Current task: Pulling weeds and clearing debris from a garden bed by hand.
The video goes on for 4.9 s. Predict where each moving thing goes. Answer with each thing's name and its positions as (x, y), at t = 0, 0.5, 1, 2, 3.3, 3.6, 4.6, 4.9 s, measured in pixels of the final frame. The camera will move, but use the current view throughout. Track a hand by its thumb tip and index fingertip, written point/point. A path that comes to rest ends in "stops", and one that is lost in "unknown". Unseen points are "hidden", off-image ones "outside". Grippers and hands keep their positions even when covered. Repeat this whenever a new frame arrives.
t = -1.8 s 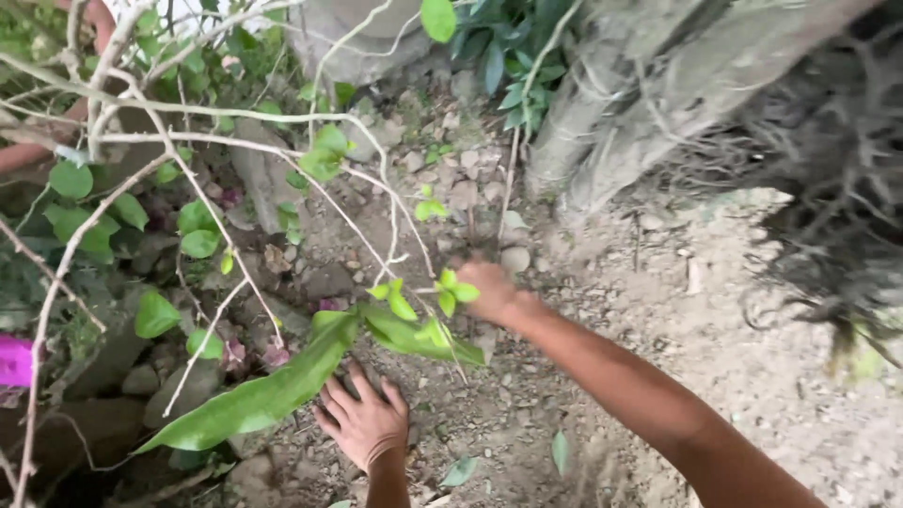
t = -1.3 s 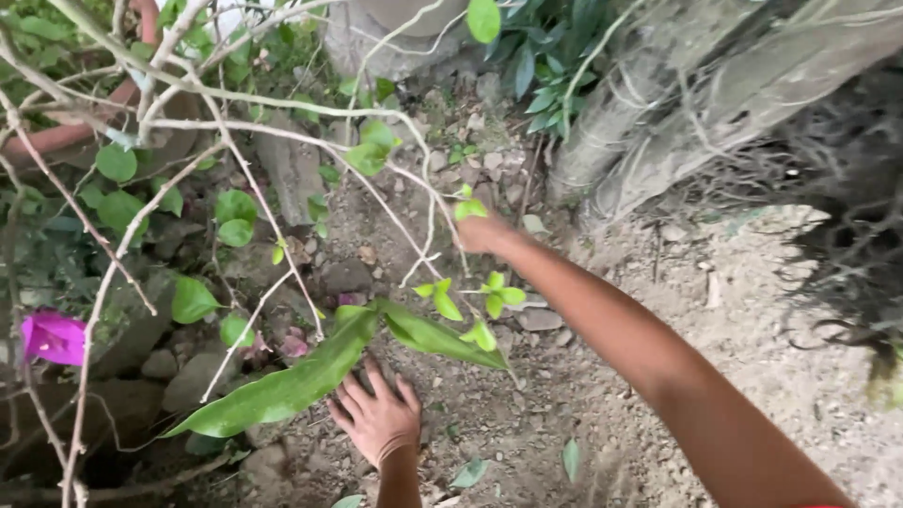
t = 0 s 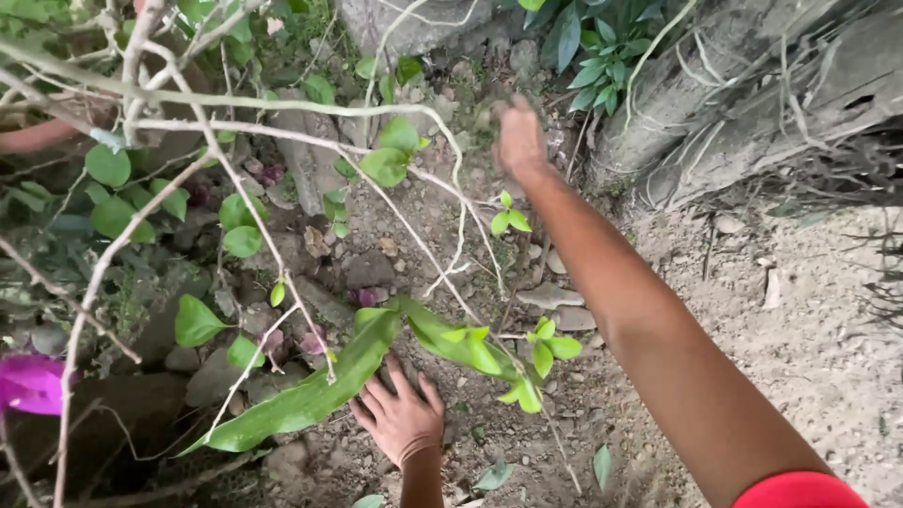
clump of green weeds: (490, 119) (462, 151) (488, 183) (545, 254) (629, 302) (669, 287) (618, 341) (682, 308)
long thin dry twig: (574, 155) (574, 155) (574, 155) (574, 155) (637, 238) (661, 243) (657, 283) (657, 283)
flat oblong grey-brown stone: (574, 319) (574, 319) (574, 319) hidden (615, 307) (642, 381) stops
small green fern sprig: hidden hidden hidden (561, 322) hidden hidden (606, 404) (606, 435)
left hand: (422, 375)/(386, 352) (419, 374)/(384, 352) (418, 368)/(383, 347) (474, 485)/(415, 383) stops
right hand: (516, 146)/(496, 115) (458, 180)/(467, 164) (481, 293)/(462, 274) (527, 262)/(522, 245) (637, 338)/(609, 284) (679, 317)/(675, 287) (612, 364)/(606, 345) (655, 320)/(653, 317)

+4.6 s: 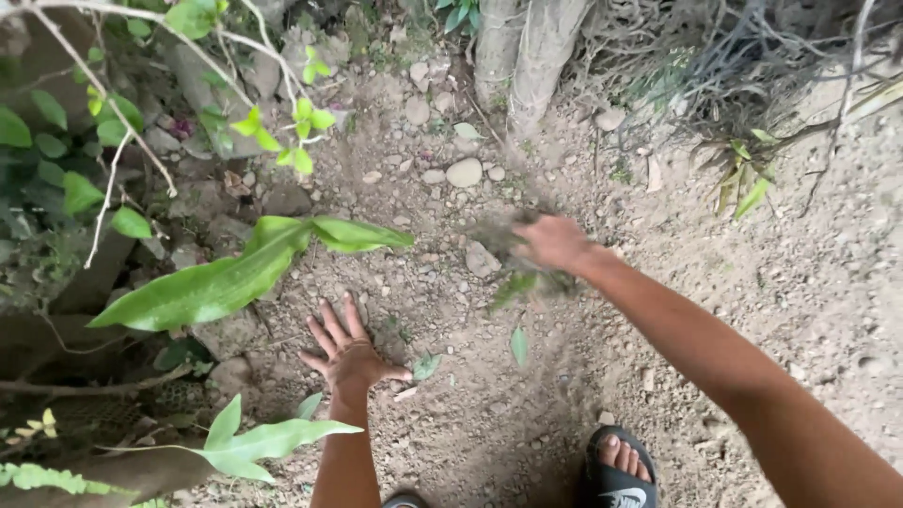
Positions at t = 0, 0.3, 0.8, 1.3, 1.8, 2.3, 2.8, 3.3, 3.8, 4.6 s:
clump of green weeds: (519, 233) (561, 189) (502, 185) (495, 233) (494, 309) (515, 180) (436, 155) (418, 185) (427, 192) (418, 245)
small green fern sprig: (514, 288) (516, 315) (516, 315) (516, 315) (497, 323) (521, 229) (459, 201) hidden hidden hidden
right hand: (515, 253)/(512, 241) (538, 202)/(543, 204) (489, 188)/(486, 166) (515, 255)/(480, 241) (507, 326)/(483, 317) (508, 220)/(496, 181) (440, 172)/(428, 153) (431, 201)/(410, 173) (432, 218)/(411, 194) (416, 291)/(389, 265)

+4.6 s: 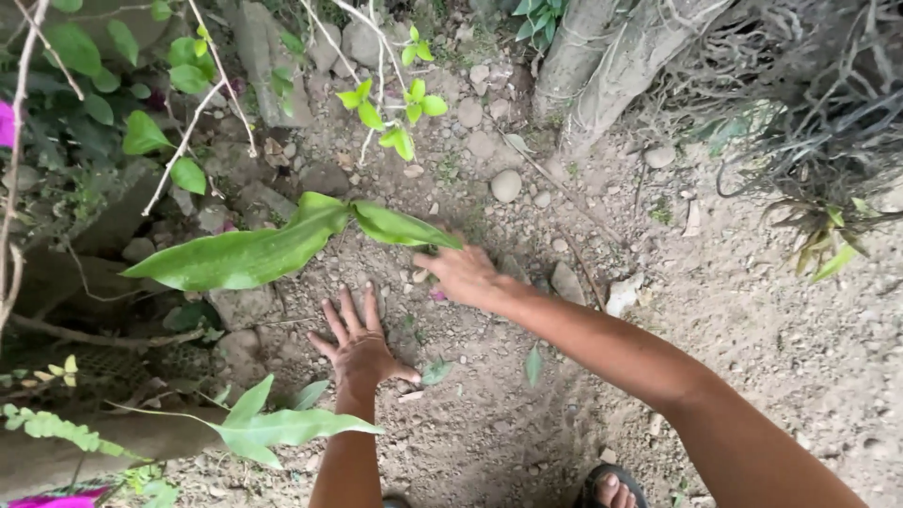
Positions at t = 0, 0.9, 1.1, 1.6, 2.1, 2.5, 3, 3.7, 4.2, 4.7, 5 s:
clump of green weeds: (446, 247) (447, 173) (496, 146) (535, 145) (493, 158) (517, 152) (454, 189) (514, 145) (452, 177) (505, 143) (517, 142)
right hand: (437, 292)/(413, 262) (437, 190)/(437, 169) (490, 167)/(488, 138) (523, 165)/(533, 144) (495, 167)/(487, 134) (507, 158)/(513, 123) (459, 193)/(452, 181) (504, 169)/(502, 148) (466, 185)/(449, 179) (494, 136)/(507, 137) (505, 125)/(511, 118)

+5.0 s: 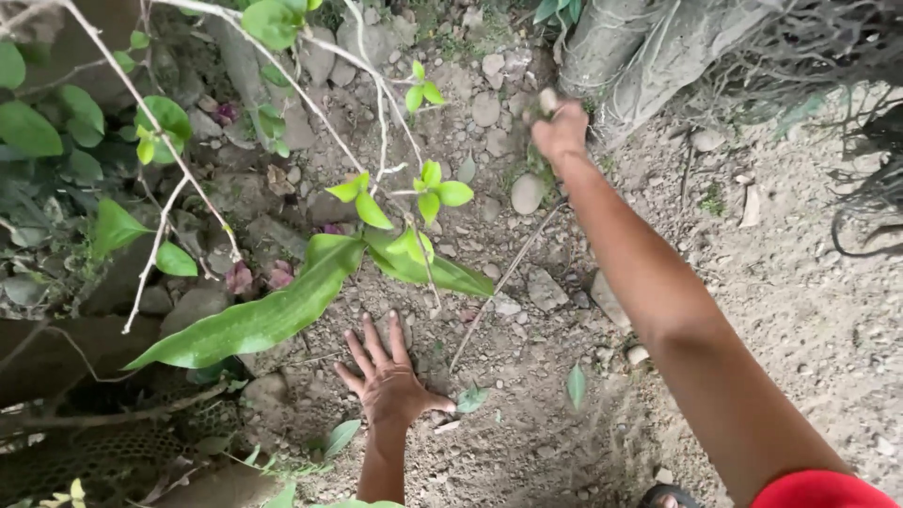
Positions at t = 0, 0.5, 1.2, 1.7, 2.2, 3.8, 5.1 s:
clump of green weeds: (539, 138) (514, 163) (654, 219) (660, 234) hidden (764, 297) (888, 402)
left hand: (457, 406)/(389, 313) (455, 410)/(388, 313) (440, 393)/(381, 310) (539, 418)/(547, 301) (518, 415)/(528, 310) unknown
right hand: (525, 121)/(531, 111) (498, 217)/(499, 199) (630, 233)/(651, 207) (656, 232)/(650, 237) (662, 200)/(663, 188) (752, 321)/(775, 297) (861, 439)/(860, 406)

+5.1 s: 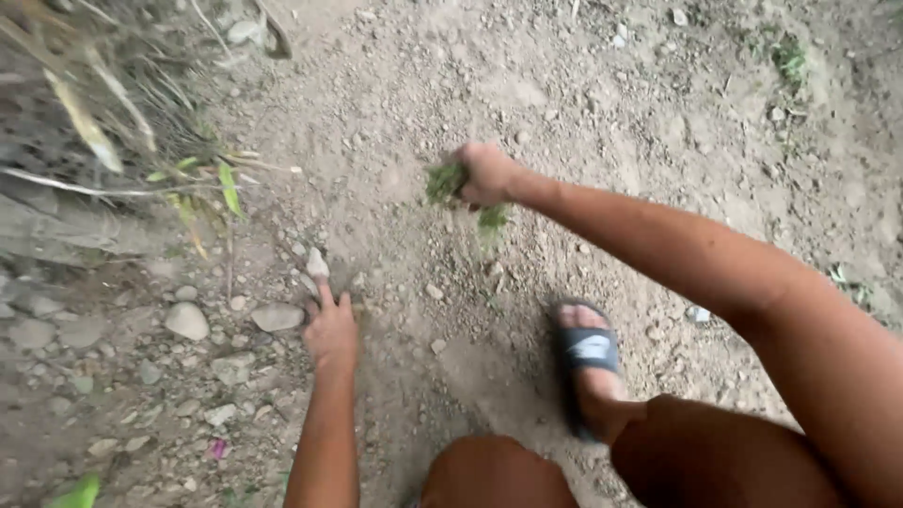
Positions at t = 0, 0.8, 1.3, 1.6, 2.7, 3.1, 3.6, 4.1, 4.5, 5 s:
clump of green weeds: (449, 179) (433, 251) (433, 261) (434, 265) (434, 256) (435, 255) (440, 255) (441, 254) (439, 257) (438, 263)
long thin dry twig: (230, 261) (230, 261) (230, 261) (230, 261) (340, 161) (333, 191) (333, 191) (333, 191) (329, 155) (301, 126)
left hand: (341, 340)/(341, 306) (326, 259)/(317, 275) (326, 210)/(319, 199) (320, 195)/(316, 193) (369, 193)/(365, 176) (321, 177)/(298, 181) (280, 166)/(266, 172) (299, 165)/(290, 165) (326, 158)/(290, 166) (322, 107)/(327, 122)
right hand: (465, 208)/(448, 194) (447, 257)/(434, 240) (450, 278)/(433, 253) (445, 292)/(434, 255) (446, 279)/(434, 247) (447, 278)/(437, 245) (453, 277)/(441, 246) (450, 279)/(440, 246) (451, 279)/(440, 246) (449, 289)/(439, 252)

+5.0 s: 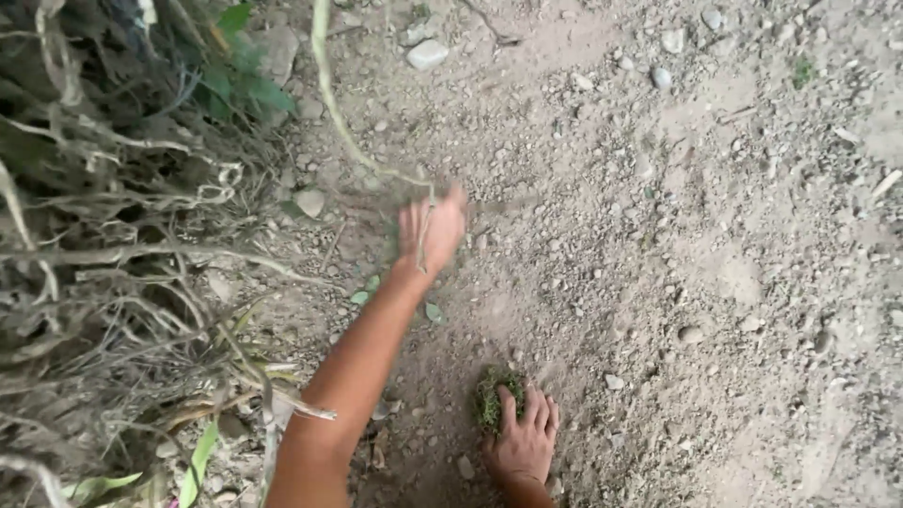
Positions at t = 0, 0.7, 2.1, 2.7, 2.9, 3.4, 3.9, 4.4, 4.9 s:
clump of green weeds: (495, 399) (497, 399) (427, 400) (406, 367) (401, 372) (454, 366) (438, 343) (416, 386) (406, 349)
long thin dry twig: (416, 214) (463, 281) (291, 454) (334, 376) (284, 419) (359, 401) (256, 385) (289, 406) (316, 367)
whitish dry leaf scrap: hidden hidden hidden (321, 359) (314, 367) (311, 371) (309, 371) (307, 372) (326, 392)
left hand: (455, 193)/(453, 208) (428, 270)/(435, 253) (354, 455)/(362, 425) (302, 390)/(298, 365) (292, 421)/(301, 400) (335, 432)/(352, 388) (344, 372)/(347, 343) (326, 413)/(330, 393) (311, 385)/(316, 356)
right hand: (491, 436)/(503, 390) (489, 439)/(502, 391) (400, 444)/(392, 385) (390, 397)/(387, 361) (387, 409)/(384, 379) (442, 382)/(439, 356) (424, 367)/(420, 346) (404, 413)/(407, 387) (394, 369)/(398, 366)

